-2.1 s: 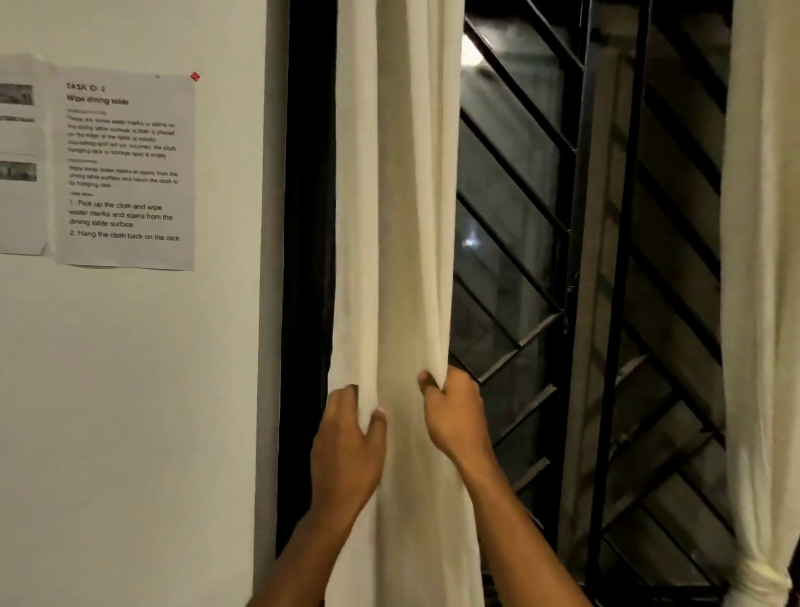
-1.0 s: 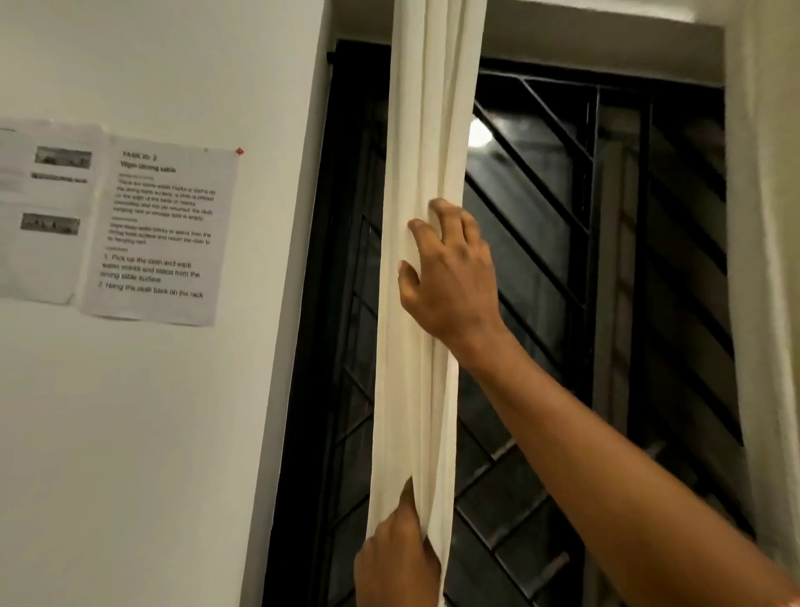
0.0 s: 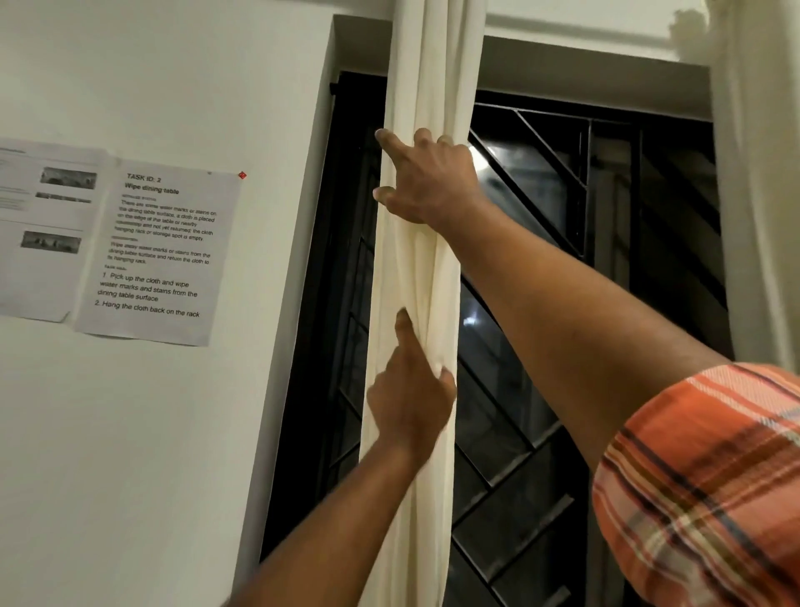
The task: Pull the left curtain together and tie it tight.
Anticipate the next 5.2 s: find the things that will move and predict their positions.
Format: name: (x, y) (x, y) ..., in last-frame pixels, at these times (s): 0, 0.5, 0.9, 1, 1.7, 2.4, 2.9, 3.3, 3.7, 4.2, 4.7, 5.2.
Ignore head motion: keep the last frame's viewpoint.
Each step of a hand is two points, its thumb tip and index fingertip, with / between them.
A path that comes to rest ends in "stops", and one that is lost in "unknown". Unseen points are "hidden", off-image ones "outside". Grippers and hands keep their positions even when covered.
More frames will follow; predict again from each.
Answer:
cream curtain: (419, 294) (421, 361) (421, 371) (420, 373) (416, 370) (427, 387) (400, 374) (411, 474) (395, 444) (392, 491) (395, 538) (407, 540)
left hand: (446, 356)/(396, 302) (454, 248)/(413, 179) (433, 264)/(417, 201) (433, 264)/(420, 216) (428, 261)/(424, 250) (443, 293)/(405, 267) (400, 453)/(386, 449) (423, 375)/(401, 344) (389, 500)/(373, 490) (429, 566)/(388, 541) outside/(367, 579) outside
right hand: (379, 185)/(386, 123) (403, 151)/(417, 130) (389, 182)/(413, 164) (383, 196)/(405, 186) (401, 209)/(411, 207) (390, 241)/(403, 240) (366, 430)/(376, 423) (382, 314)/(386, 308) (372, 508)/(366, 472) (422, 554)/(369, 553) outside outside

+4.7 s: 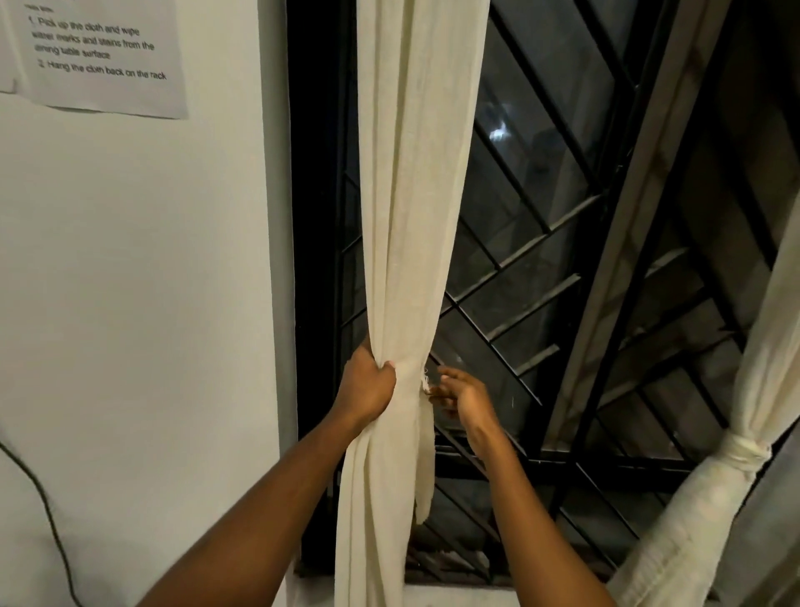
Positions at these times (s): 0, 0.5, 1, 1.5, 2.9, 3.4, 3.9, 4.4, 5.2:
cream curtain: (406, 300) (418, 302) (411, 301) (410, 300) (430, 340) (437, 327) (436, 334) (424, 338) (404, 349)
cream fabric tieback strip: (425, 463) (438, 473) (445, 403) (440, 484) (350, 455) (360, 439) (329, 491) (381, 430) (406, 437)
left hand: (394, 356)/(383, 330) (414, 371)/(408, 351) (403, 372)/(394, 354) (400, 378)/(390, 358) (413, 437)/(402, 417) (417, 488)/(414, 468) (379, 432)/(373, 404) (403, 452)/(417, 436) (417, 452)/(381, 403)
right hand: (440, 383)/(435, 371) (441, 352)/(413, 358) (453, 406)/(430, 398) (458, 409)/(441, 401) (446, 387)/(411, 388) (394, 429)/(399, 416) (395, 416)/(424, 387) (407, 405)/(420, 398) (408, 435)/(406, 423)

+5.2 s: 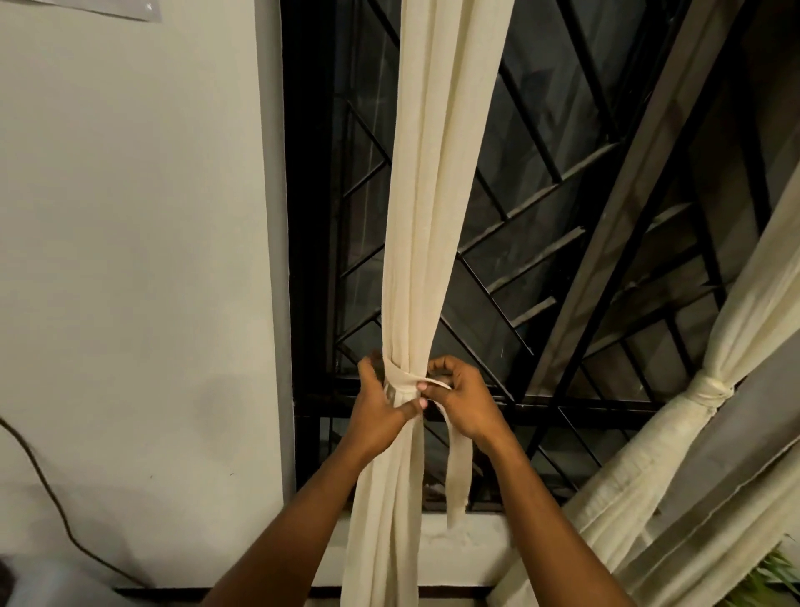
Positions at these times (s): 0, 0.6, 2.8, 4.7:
cream curtain: (415, 300) (439, 296) (426, 247) (457, 205)
cream fabric tieback strip: (438, 388) (463, 384) (471, 390) (413, 393)
left hand: (429, 400)/(390, 354) (435, 405)/(436, 388) (408, 395)/(406, 380) (434, 401)/(440, 395)
right hand: (420, 385)/(418, 373) (464, 379)/(463, 374) (437, 382)/(438, 381) (413, 396)/(403, 407)

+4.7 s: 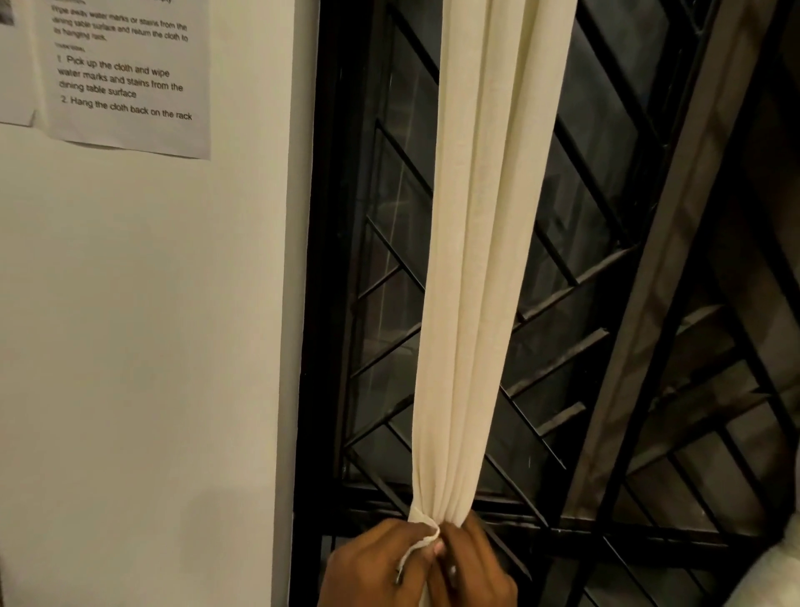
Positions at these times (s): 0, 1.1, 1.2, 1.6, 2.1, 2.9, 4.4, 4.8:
cream curtain: (469, 313) (449, 426) (443, 435) (440, 464) (438, 482) (401, 520) (399, 475) (415, 480)
cream fabric tieback strip: (422, 532) (439, 532) (432, 534) (432, 537) (439, 540) (400, 551) (439, 526) (439, 526)
left hand: (447, 548)/(455, 539) (437, 558)/(430, 525) (426, 551)/(415, 532) (436, 572)/(434, 522) (413, 574)/(414, 575) outside/(365, 555) outside outside
right hand: (423, 534)/(410, 548) (425, 564)/(471, 506) (421, 566)/(464, 508) (430, 569)/(457, 519) (421, 580)/(444, 509) outside/(402, 602) outside outside

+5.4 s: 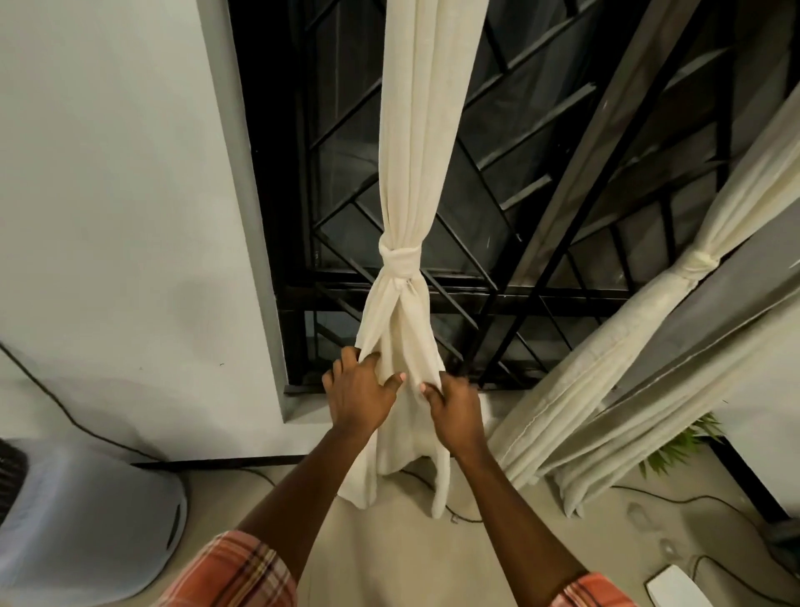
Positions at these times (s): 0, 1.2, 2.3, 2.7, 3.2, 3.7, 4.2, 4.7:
cream curtain: (404, 238) (400, 247) (399, 269) (404, 300) (387, 368) (394, 399) (397, 415) (386, 420)
left hand: (401, 370)/(376, 352) (408, 417)/(414, 411) (395, 447)/(398, 447) (392, 419)/(383, 404) (380, 419)/(371, 403) (416, 463)/(382, 446) (410, 458)/(375, 441) (400, 458)/(386, 444)
right hand: (426, 383)/(429, 390) (414, 407)/(411, 393) (408, 435)/(413, 412) (396, 417)/(397, 405) (392, 415)/(391, 411) (391, 447)/(392, 435) (377, 385)/(378, 361) (378, 388)/(381, 372)

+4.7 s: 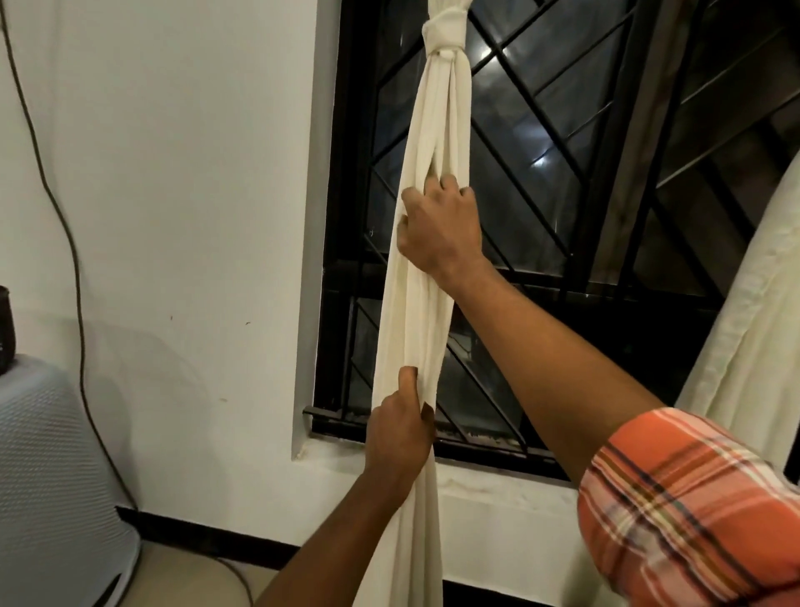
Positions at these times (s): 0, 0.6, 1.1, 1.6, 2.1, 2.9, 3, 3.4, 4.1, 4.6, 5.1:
cream curtain: (416, 300) (406, 344) (390, 332) (397, 353) (398, 426) (389, 428) (386, 440) (418, 469) (443, 489) (413, 461) (406, 456)
left hand: (435, 398)/(415, 369) (416, 416)/(397, 387) (422, 371)/(420, 329) (386, 502)/(389, 496) (370, 553)/(380, 557) (388, 528)/(393, 521) (398, 584)/(407, 584) outside outside (438, 513)/(420, 460) (413, 462)/(378, 423)
right hand: (409, 220)/(414, 209) (382, 314)/(380, 308) (374, 309)/(372, 308) (373, 392)/(374, 390) (375, 352)/(378, 345) (371, 508)/(369, 498) (380, 529)/(371, 518) outside outside outside outside/(389, 587)

